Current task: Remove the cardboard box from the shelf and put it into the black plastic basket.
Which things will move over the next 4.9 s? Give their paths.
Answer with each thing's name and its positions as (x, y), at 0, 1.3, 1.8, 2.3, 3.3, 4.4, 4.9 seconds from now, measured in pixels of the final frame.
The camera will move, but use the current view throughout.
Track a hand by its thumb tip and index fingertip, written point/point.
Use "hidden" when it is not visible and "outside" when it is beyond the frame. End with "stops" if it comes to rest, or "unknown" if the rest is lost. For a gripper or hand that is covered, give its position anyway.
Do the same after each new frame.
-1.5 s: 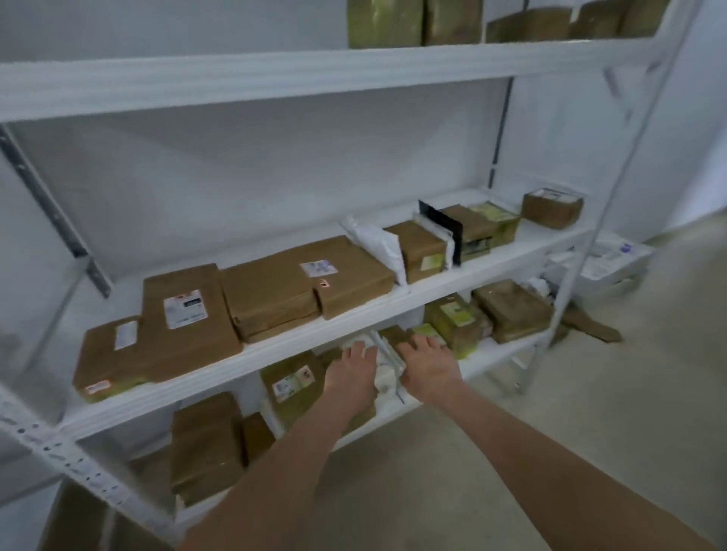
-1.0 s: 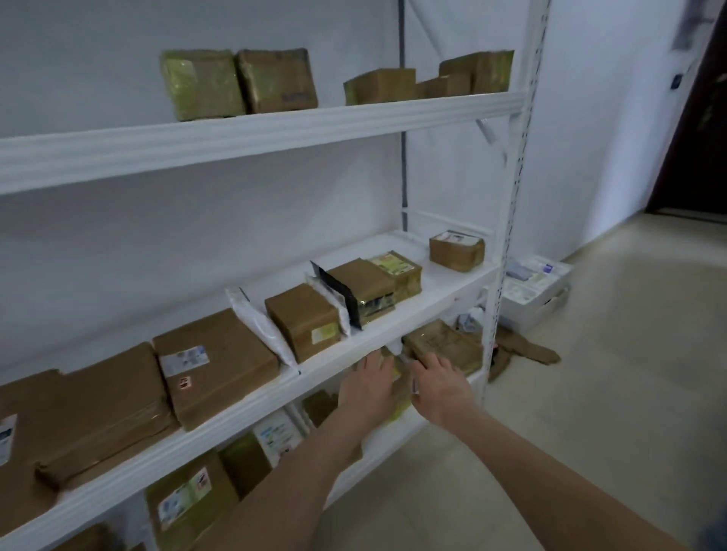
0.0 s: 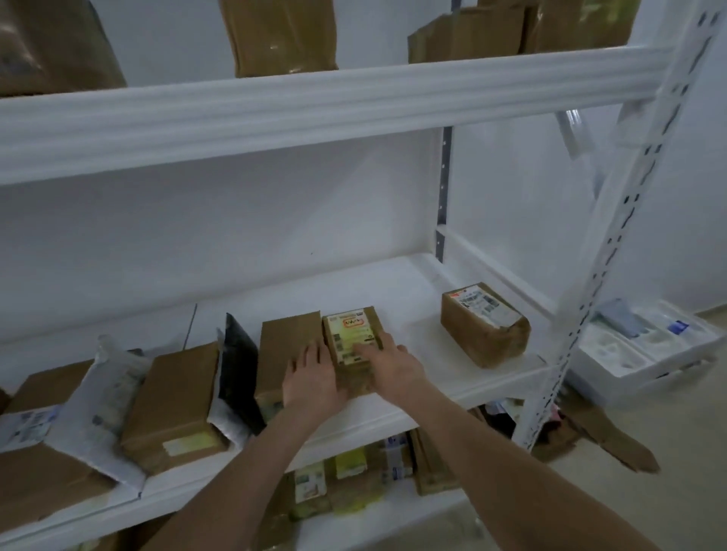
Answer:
small box with yellow-green label: (353, 344) (426, 333) stops
cardboard box with blue handwriting: (289, 356) (326, 382) (327, 332) (337, 347) (320, 384) (338, 336) (247, 341)
left hand: (345, 381)/(321, 337) (314, 382)/(301, 388) (279, 366)/(291, 345) (302, 345)/(308, 341) (294, 355)/(269, 340) (307, 358)/(300, 338) (208, 383)/(192, 372)
right hand: (370, 374)/(355, 343) (339, 365)/(350, 377) (364, 331)/(353, 340) (372, 345)/(359, 333) (355, 388)/(344, 344) (358, 356)/(351, 345) (287, 360)/(284, 338)

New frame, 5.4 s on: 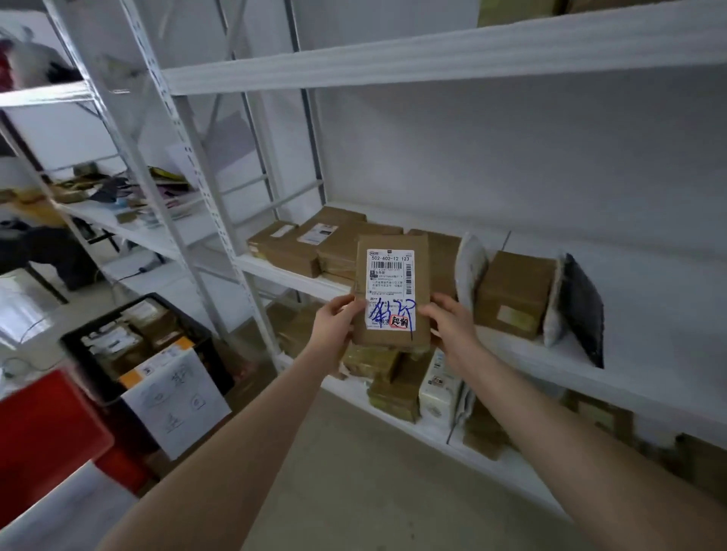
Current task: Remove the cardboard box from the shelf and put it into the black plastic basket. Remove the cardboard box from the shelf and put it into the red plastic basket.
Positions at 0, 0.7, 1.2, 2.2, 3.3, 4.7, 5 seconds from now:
cardboard box with blue handwriting: (392, 291) (204, 319) (151, 300) (146, 342) (152, 328) hidden hidden
left hand: (364, 300)/(359, 297) (185, 332)/(181, 326) (133, 313)/(129, 317) (125, 347)/(124, 355) (152, 335)/(149, 318) (388, 351)/(416, 315) (504, 326)/(521, 290)
right hand: (416, 308)/(416, 296) (221, 322)/(220, 318) (164, 303)/(163, 298) (163, 328)/(167, 315) (174, 321)/(178, 306) (406, 374)/(436, 344) (513, 372)/(554, 344)

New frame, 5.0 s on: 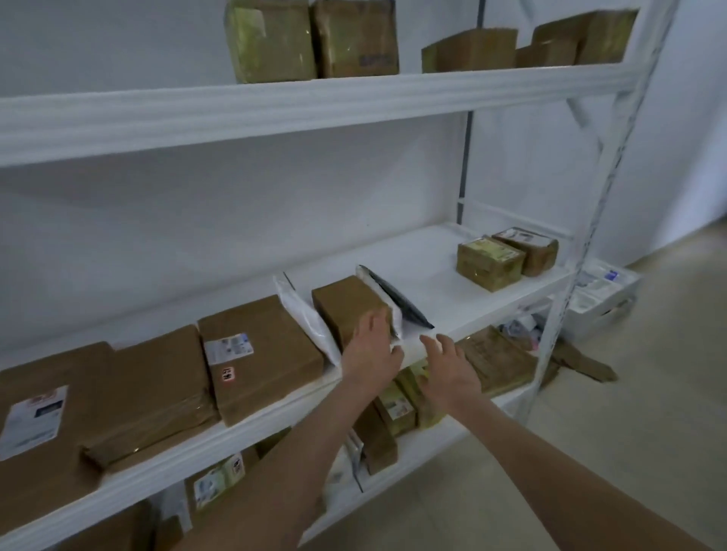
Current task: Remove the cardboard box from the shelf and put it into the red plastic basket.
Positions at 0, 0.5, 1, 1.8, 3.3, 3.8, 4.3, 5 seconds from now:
black plastic mailer: (399, 298) (397, 295) (409, 284) (456, 281) stops
small white mailer: (384, 301) (384, 301) (405, 290) (447, 279) (443, 266) stops
small cardboard box with white and blue label: (348, 307) (348, 307) (348, 307) (348, 307) (356, 307) (382, 296) (398, 274) (411, 271)
left hand: (396, 345)/(383, 309) (384, 279)/(363, 272) (389, 293)/(380, 298) (434, 279)/(428, 287) (351, 300)/(338, 285) (382, 282)/(368, 299) (379, 297)/(375, 274) (401, 285)/(394, 276)
right hand: (420, 374)/(424, 333) (410, 322)/(412, 289) (421, 299)/(418, 300) (462, 298)/(453, 285) (373, 327)/(360, 298) (402, 287)/(405, 295) (432, 256)/(418, 268) (441, 264)/(430, 268)

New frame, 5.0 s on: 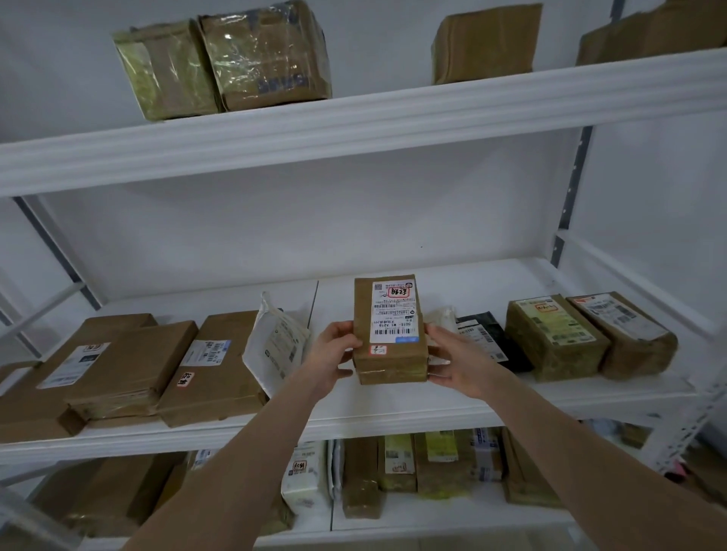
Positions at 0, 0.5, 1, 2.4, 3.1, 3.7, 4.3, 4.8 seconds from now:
small cardboard box with white and blue label: (390, 328) (386, 345) (367, 323) (294, 474) outside outside outside outside
left hand: (360, 345)/(360, 331) (336, 318)/(316, 319) (345, 329)/(331, 338) (262, 487)/(265, 458) outside outside outside outside
right hand: (422, 333)/(417, 331) (423, 348)/(418, 340) (412, 334)/(428, 346) (323, 446)/(330, 451) outside outside outside outside

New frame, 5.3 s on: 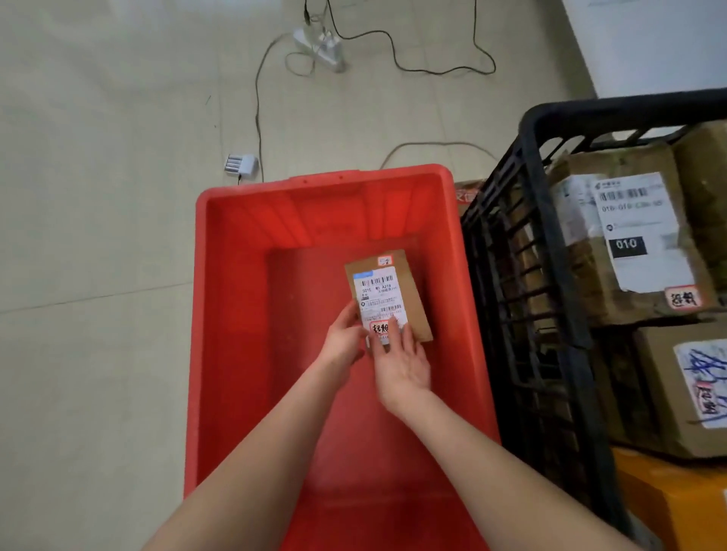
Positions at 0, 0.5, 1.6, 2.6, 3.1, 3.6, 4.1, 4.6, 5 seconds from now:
small cardboard box with white and blue label: (387, 300) (392, 274) (391, 284) stops
left hand: (366, 343)/(378, 303) (359, 341)/(349, 305) unknown
right hand: (385, 358)/(373, 322) (395, 360)/(384, 310) unknown

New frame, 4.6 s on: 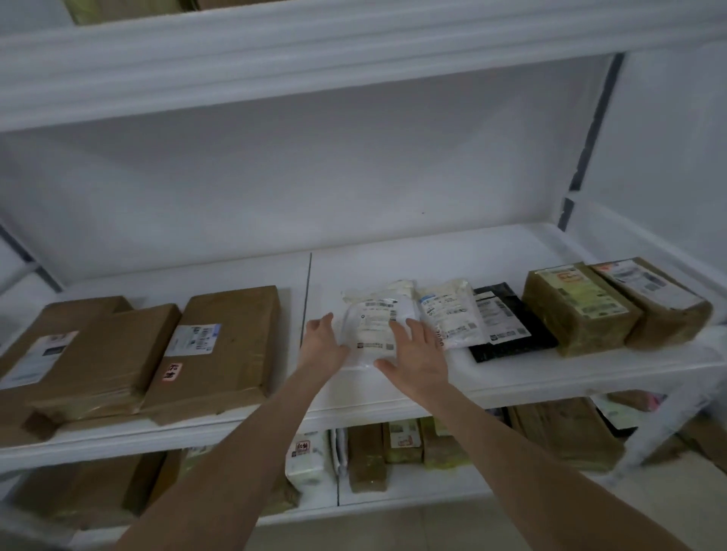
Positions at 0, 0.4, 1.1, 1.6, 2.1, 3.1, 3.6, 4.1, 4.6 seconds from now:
wide flat cardboard box with red sticker: (216, 352) (216, 352) (227, 360) (236, 335) (233, 324) (30, 485) outside outside outside
left hand: (345, 345)/(328, 312) (230, 365)/(221, 338) (144, 355)/(139, 349) (165, 338)/(173, 341) (166, 352)/(170, 353) outside outside unknown
right hand: (376, 355)/(393, 317) (250, 381)/(283, 342) (241, 371)/(256, 368) (276, 363)/(280, 341) (260, 370)/(282, 355) (121, 443)/(143, 430) outside outside outside

